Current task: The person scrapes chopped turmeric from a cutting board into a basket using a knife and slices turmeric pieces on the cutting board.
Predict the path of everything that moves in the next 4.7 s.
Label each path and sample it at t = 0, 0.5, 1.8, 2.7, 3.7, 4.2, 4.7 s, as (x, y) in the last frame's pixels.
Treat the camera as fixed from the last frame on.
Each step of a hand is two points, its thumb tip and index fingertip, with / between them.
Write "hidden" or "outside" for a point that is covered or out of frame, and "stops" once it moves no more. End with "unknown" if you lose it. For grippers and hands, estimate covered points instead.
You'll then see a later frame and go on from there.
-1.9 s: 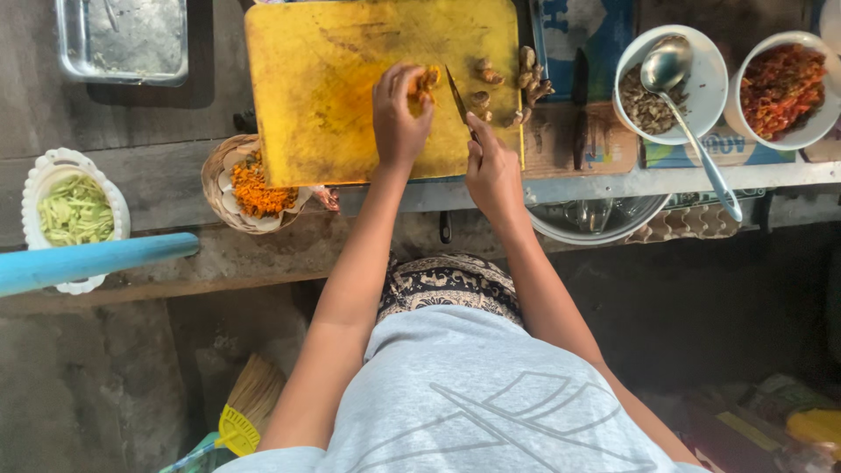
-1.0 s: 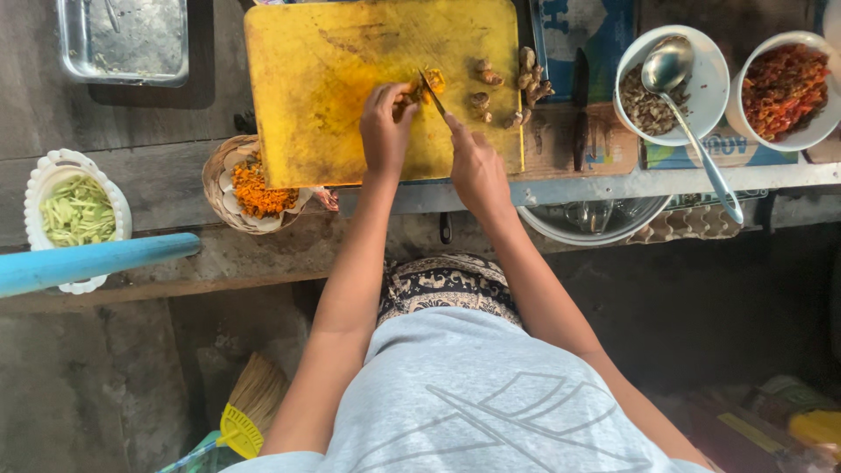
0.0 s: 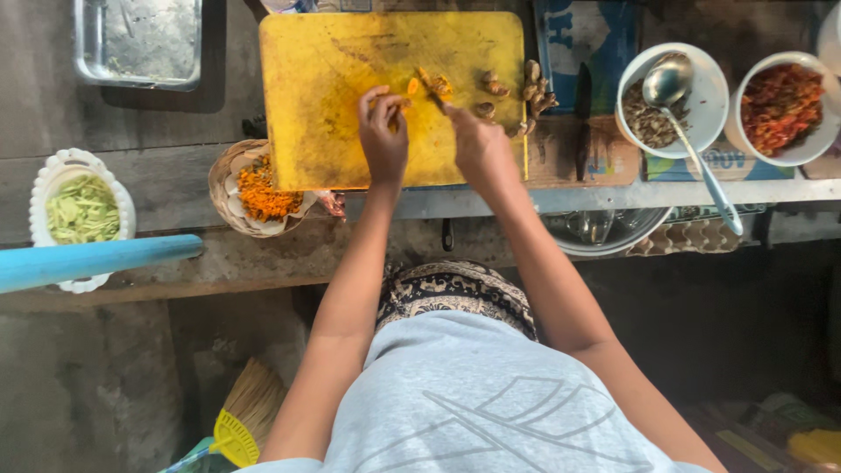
small kitchen knife: (436, 99) (429, 94) (412, 109) (454, 97) (414, 98) (419, 98) (418, 107)
left hand: (398, 108)/(399, 101) (397, 107)/(393, 99) (370, 114)/(376, 88) (395, 98)/(376, 67) (370, 100)/(365, 77) stops
right hand: (457, 124)/(450, 107) (448, 117)/(439, 101) (431, 135)/(425, 113) (468, 134)/(462, 118) (430, 129)/(427, 109) (437, 126)/(433, 104) (438, 139)/(435, 112)

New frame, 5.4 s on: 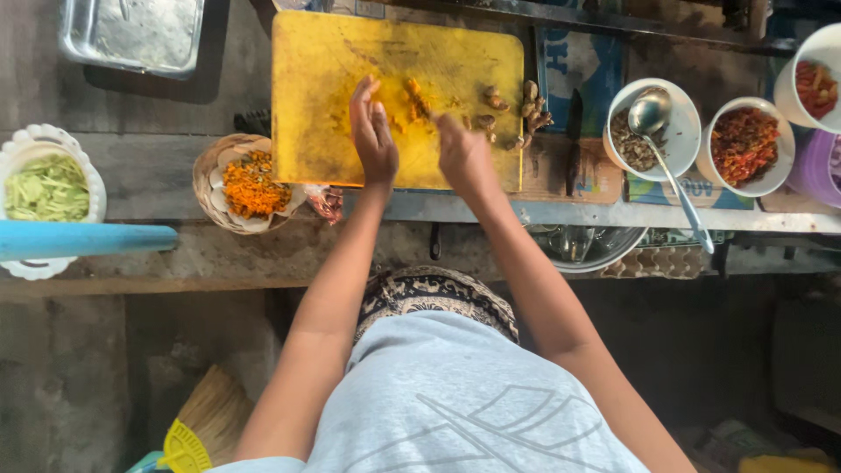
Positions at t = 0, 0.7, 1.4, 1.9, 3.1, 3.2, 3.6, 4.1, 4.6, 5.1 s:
small kitchen knife: (426, 108) (421, 102) (426, 115) (431, 122) (402, 110) (399, 109) (419, 100) (415, 106) (464, 112) (433, 120)
left hand: (377, 104)/(374, 83) (369, 108)/(364, 84) (373, 106)/(366, 83) (379, 104)/(384, 88) (352, 110)/(342, 88) (353, 111)/(342, 86) (375, 105)/(364, 77) (376, 110)/(362, 79) (388, 113)/(367, 83) (389, 112)/(377, 81)
right hand: (439, 136)/(429, 123) (439, 133)/(439, 114) (441, 152)/(437, 135) (438, 148)/(437, 138) (420, 125)/(416, 117) (417, 134)/(412, 121) (439, 127)/(435, 114) (432, 137)/(430, 124) (468, 150)/(465, 132) (458, 170)/(455, 136)

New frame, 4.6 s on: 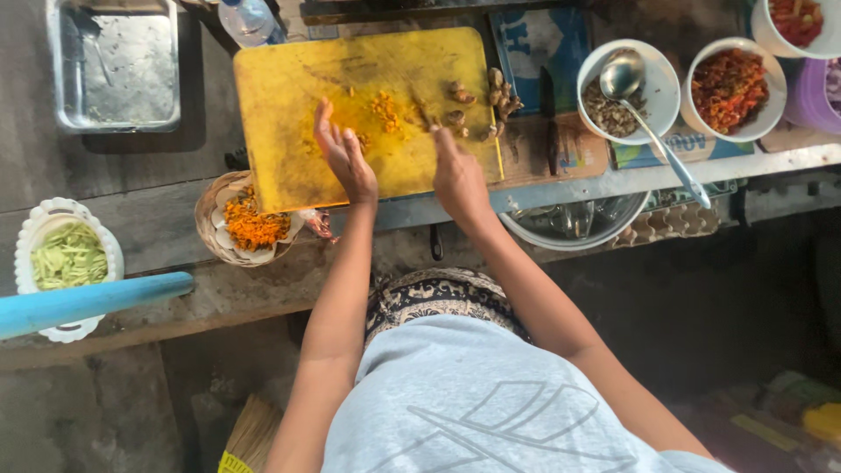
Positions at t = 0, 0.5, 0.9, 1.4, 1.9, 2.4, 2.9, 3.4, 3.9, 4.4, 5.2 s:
small kitchen knife: (424, 114) (398, 128) (394, 127) (372, 138) (384, 135) (424, 115) (399, 93) (415, 128) (403, 132) (390, 142) (430, 138)
left hand: (347, 131)/(325, 104) (348, 129)/(335, 101) (338, 133)/(322, 106) (319, 135)/(309, 109) (329, 132)/(307, 103) (346, 104)/(334, 71) (340, 127)/(327, 103) (370, 129)/(347, 105) (399, 127)/(349, 99) (359, 119)/(311, 104) (393, 78)/(389, 62)
right hand: (435, 151)/(429, 134) (431, 172)/(422, 139) (418, 151)/(413, 141) (399, 172)/(391, 151) (398, 153)/(393, 147) (434, 157)/(432, 140) (417, 142)/(414, 114) (427, 161)/(426, 139) (423, 162)/(418, 147) (413, 169)/(405, 149) (448, 165)/(449, 152)

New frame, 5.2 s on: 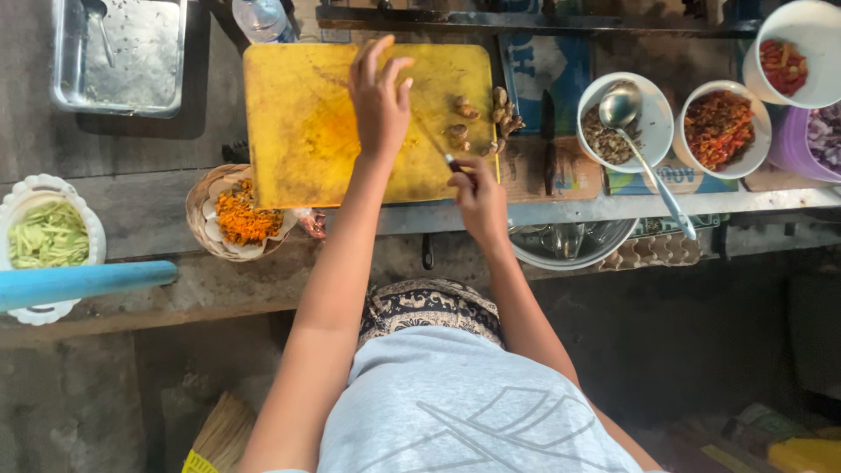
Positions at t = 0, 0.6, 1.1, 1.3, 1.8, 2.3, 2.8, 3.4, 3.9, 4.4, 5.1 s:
small kitchen knife: (439, 147) (494, 136) (363, 157) (395, 129) (409, 140) (402, 130) (406, 136) (392, 148) (390, 148) (394, 140) (388, 146)
chopped turmeric pile: (382, 125) (382, 125) (382, 125) (391, 115) (396, 111) (402, 115) stops
turmeric root piece: (467, 110) (460, 109) (317, 115) (330, 130) (343, 130) (355, 128) (372, 133) stops
left hand: (406, 86)/(405, 70) (468, 113)/(463, 107) (322, 117)/(314, 109) (338, 135)/(328, 123) (353, 132)/(343, 127) (365, 130)/(357, 121) (381, 134)/(374, 127) (373, 136)/(373, 137) (373, 141)/(372, 134) (370, 140)/(368, 132) (369, 136)/(367, 131)
right hand: (455, 174)/(456, 162) (502, 170)/(501, 160) (388, 188)/(380, 170) (412, 158)/(408, 137) (432, 173)/(430, 155) (411, 166)/(412, 138) (418, 168)/(423, 154) (408, 178)/(409, 163) (403, 184)/(403, 165) stops

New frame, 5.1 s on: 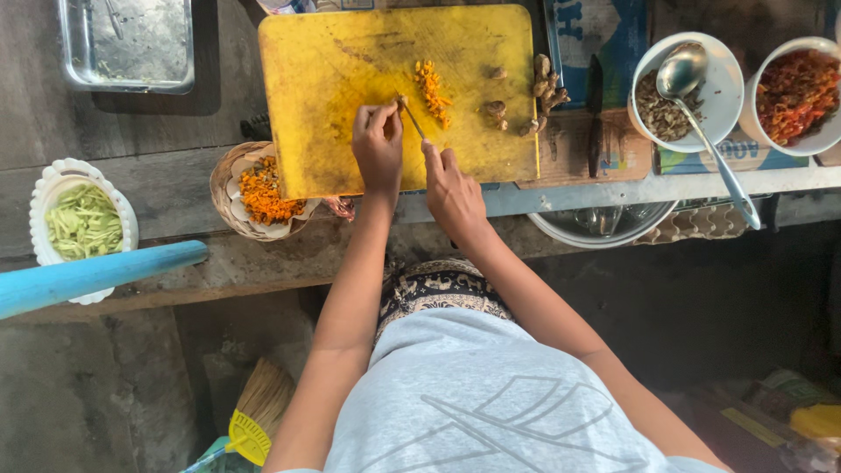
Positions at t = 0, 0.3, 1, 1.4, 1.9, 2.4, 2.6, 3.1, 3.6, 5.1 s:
small kitchen knife: (415, 124) (412, 122) (415, 116) (416, 122) (419, 117) (411, 94) (406, 93) (403, 97) (402, 100) (409, 98)
turmeric root piece: (397, 105) (392, 109) (396, 105) (396, 108) (396, 105) (388, 84) stops
left hand: (395, 111)/(393, 106) (397, 115)/(395, 105) (400, 112)/(396, 107) (398, 115)/(395, 109) (398, 113)/(396, 108) (385, 92)/(381, 84) (387, 95)/(381, 88) (387, 98)/(384, 92) stops
right hand: (433, 171)/(429, 141) (427, 177)/(421, 138) (436, 170)/(425, 128) (426, 162)/(425, 138) (430, 160)/(429, 135) (425, 138)/(423, 111) (420, 131)/(417, 104) (425, 148)/(413, 110) (423, 149)/(412, 113) (419, 137)/(417, 110)

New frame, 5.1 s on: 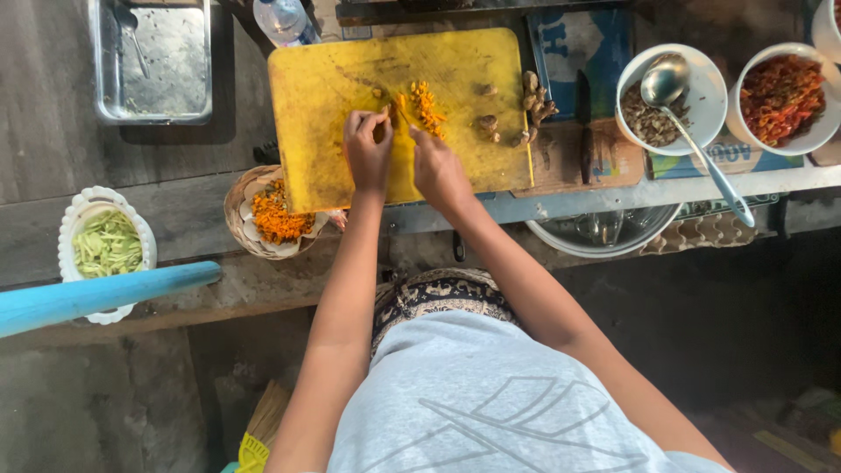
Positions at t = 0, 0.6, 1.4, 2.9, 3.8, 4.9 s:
right hand: (416, 154)/(413, 129) (423, 170)/(413, 132) (419, 156)/(417, 134) (419, 177)/(407, 142) stops

